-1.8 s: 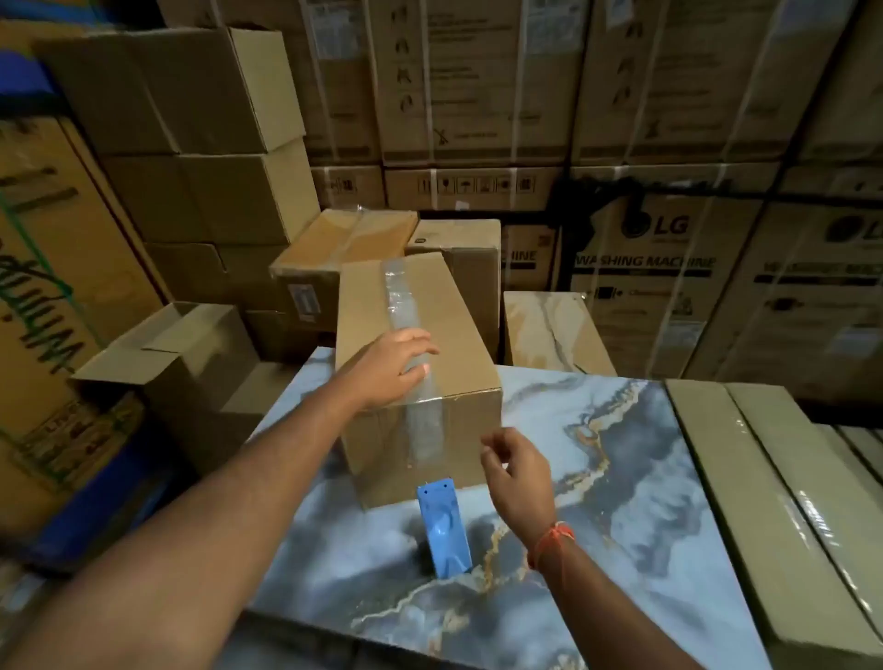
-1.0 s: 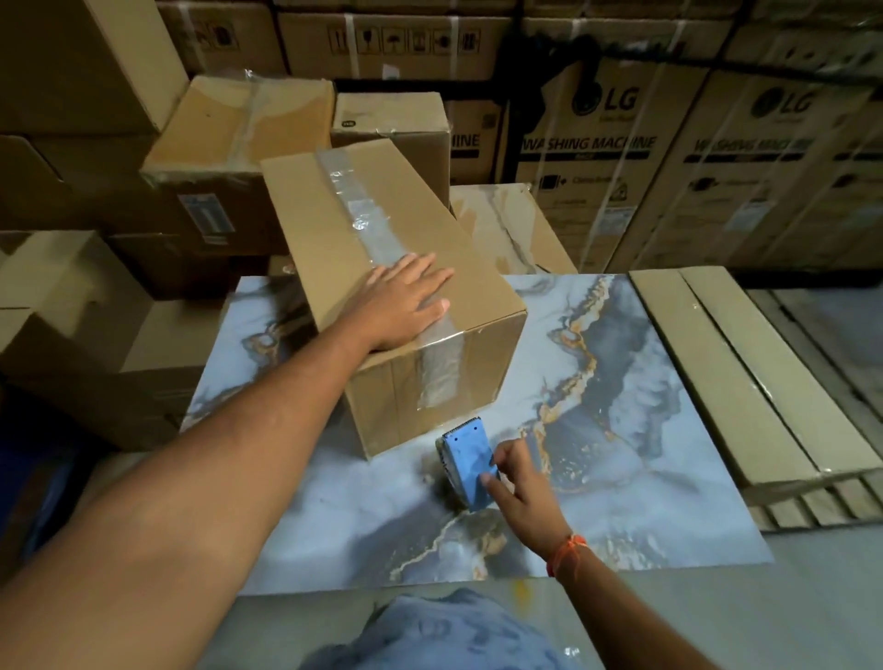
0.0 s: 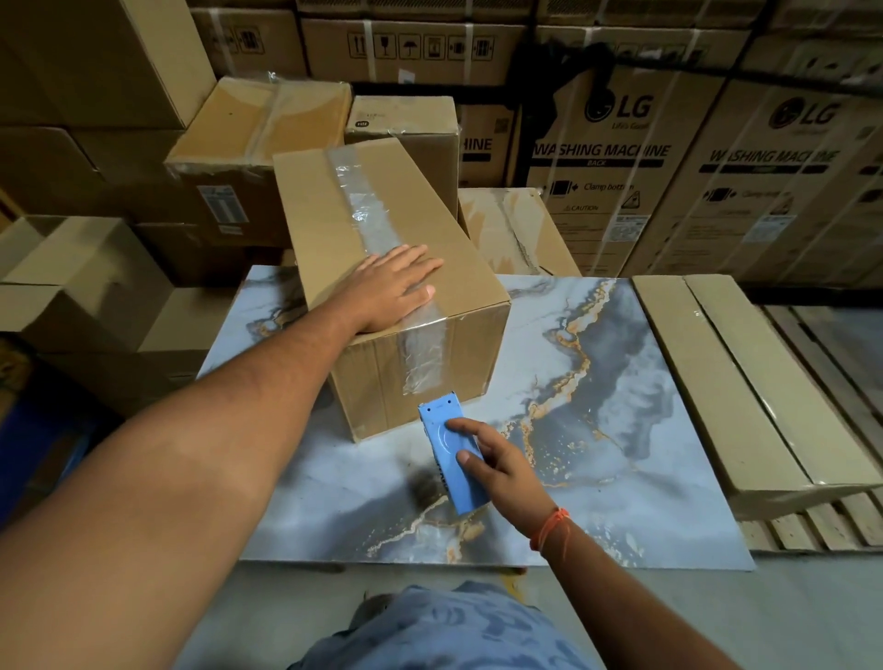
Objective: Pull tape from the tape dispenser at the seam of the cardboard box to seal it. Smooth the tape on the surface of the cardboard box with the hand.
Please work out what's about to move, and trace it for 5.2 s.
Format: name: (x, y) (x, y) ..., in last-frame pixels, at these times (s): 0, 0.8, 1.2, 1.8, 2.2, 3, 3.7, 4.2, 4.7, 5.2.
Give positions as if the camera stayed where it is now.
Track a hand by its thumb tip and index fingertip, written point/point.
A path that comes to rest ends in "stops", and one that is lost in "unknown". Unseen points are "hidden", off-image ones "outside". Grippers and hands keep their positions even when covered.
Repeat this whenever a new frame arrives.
blue tape dispenser with clear tape roll: (453, 455) (457, 455) (460, 457) (455, 450) (458, 449) (474, 472) (573, 446) (573, 447) (576, 464) (576, 464)
left hand: (428, 285)/(437, 256) (429, 284)/(438, 255) (429, 285)/(438, 256) (428, 286)/(437, 257) (428, 285)/(437, 256) (427, 284)/(436, 256) (429, 285)/(437, 257) (431, 283)/(439, 254) (432, 287)/(436, 258) (428, 297)/(453, 266)
right hand: (462, 453)/(449, 428) (460, 432)/(448, 414) (466, 440)/(455, 421) (454, 416)/(443, 403) (456, 413)/(445, 403) (473, 453)/(468, 440) (558, 484)/(540, 445) (552, 470)/(539, 447) (480, 425)/(485, 393) (383, 363)/(438, 342)

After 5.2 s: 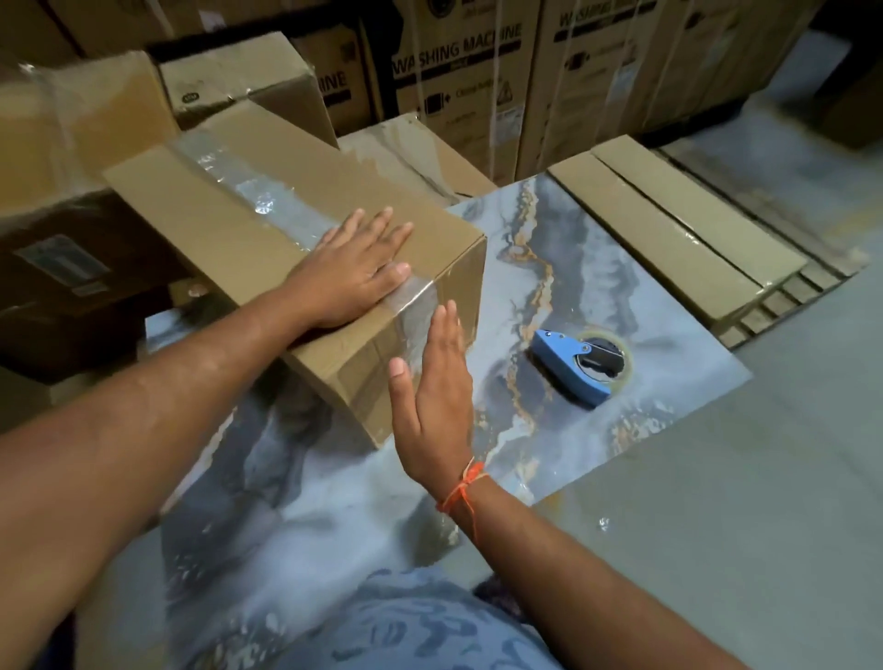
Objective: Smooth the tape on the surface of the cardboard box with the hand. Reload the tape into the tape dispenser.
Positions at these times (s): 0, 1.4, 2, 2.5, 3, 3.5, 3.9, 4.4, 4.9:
blue tape dispenser with clear tape roll: (581, 365) (581, 365) (581, 365) (581, 365) (574, 360) (575, 332) (573, 329) (573, 345) (571, 353)
left hand: (403, 266)/(407, 221) (404, 288)/(424, 245) (368, 290)/(396, 246) (408, 313)/(397, 253) (528, 373)/(529, 370) (587, 331)/(572, 306) (597, 320)/(585, 290) (586, 337)/(599, 309) (591, 353)/(602, 338)
right hand: (398, 358)/(440, 309) (397, 358)/(433, 342) (382, 332)/(429, 294) (470, 380)/(470, 362) (578, 378)/(565, 346) (582, 352)/(598, 327) (604, 354)/(598, 324) (619, 299)/(604, 289) (618, 323)/(590, 315)

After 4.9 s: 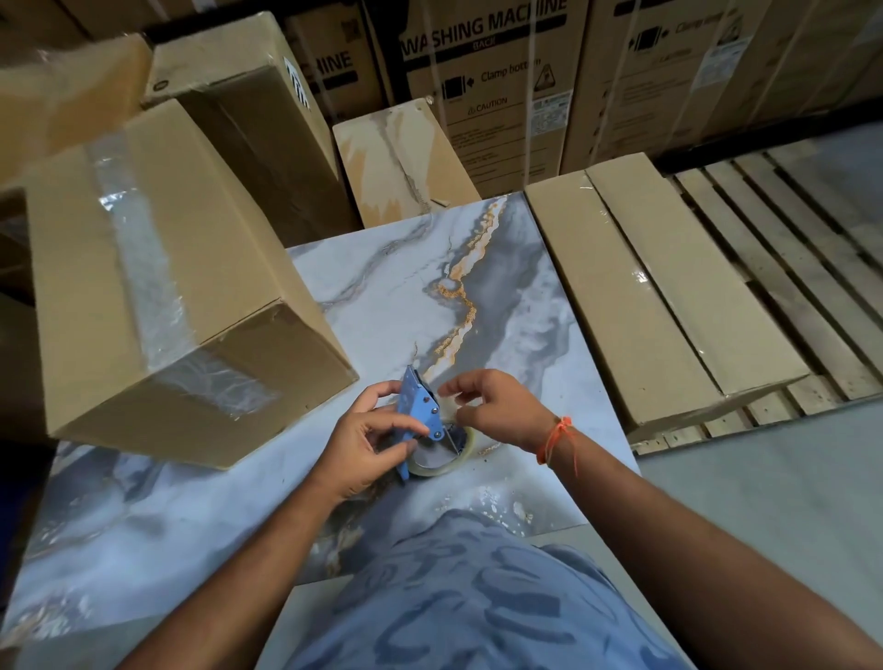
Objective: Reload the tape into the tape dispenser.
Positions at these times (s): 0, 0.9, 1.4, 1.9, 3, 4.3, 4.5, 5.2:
blue tape dispenser with clear tape roll: (428, 426) (448, 418) (452, 423) (447, 425) (437, 401) (413, 427) (442, 428) (475, 432)
left hand: (417, 441)/(428, 429) (452, 439)/(465, 426) (454, 446)/(470, 439) (445, 450)/(463, 440) (442, 434)/(452, 432) (398, 464)/(416, 462) (434, 459)/(453, 455) (481, 420)/(496, 406)
right hand: (462, 413)/(442, 393) (464, 360)/(478, 410) (471, 382)/(465, 405) (493, 372)/(479, 409) (480, 371)/(477, 392) (544, 354)/(539, 373) (554, 352)/(547, 369) (534, 380)/(539, 390)

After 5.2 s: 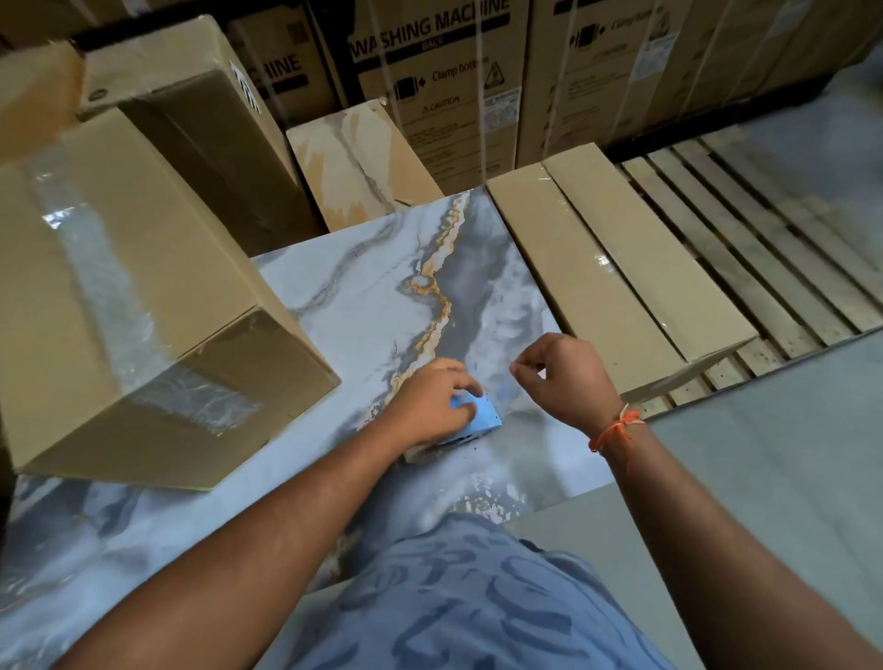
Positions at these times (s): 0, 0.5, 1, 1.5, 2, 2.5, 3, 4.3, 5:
blue tape dispenser with clear tape roll: (462, 423) (447, 428) stops
left hand: (468, 409)/(481, 394) (475, 385)/(490, 363) (474, 367)/(475, 372) (470, 372)/(467, 377) (462, 372)/(472, 350) (464, 399)/(484, 349) (462, 383)/(479, 369) (448, 377)/(452, 389) (445, 396)/(463, 399)
right hand: (516, 364)/(522, 374) (497, 382)/(496, 384) (502, 395)/(531, 368) (484, 396)/(515, 384) (488, 403)/(502, 391) (494, 401)/(503, 389) (494, 399)/(500, 382) (462, 422)/(458, 415) (457, 442)/(454, 416)

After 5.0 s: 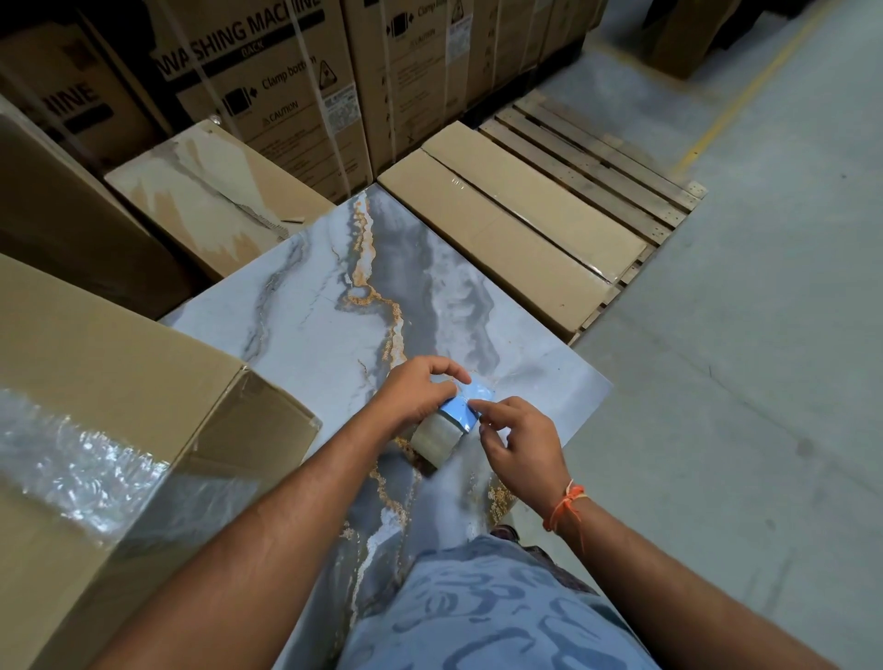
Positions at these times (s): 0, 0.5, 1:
blue tape dispenser with clear tape roll: (450, 423) (450, 412) (439, 389)
left hand: (450, 388)/(468, 383) (458, 390)/(464, 388) (455, 412)/(466, 400)
right hand: (485, 424)/(468, 402) (495, 428)/(475, 405) (509, 421)/(494, 394)

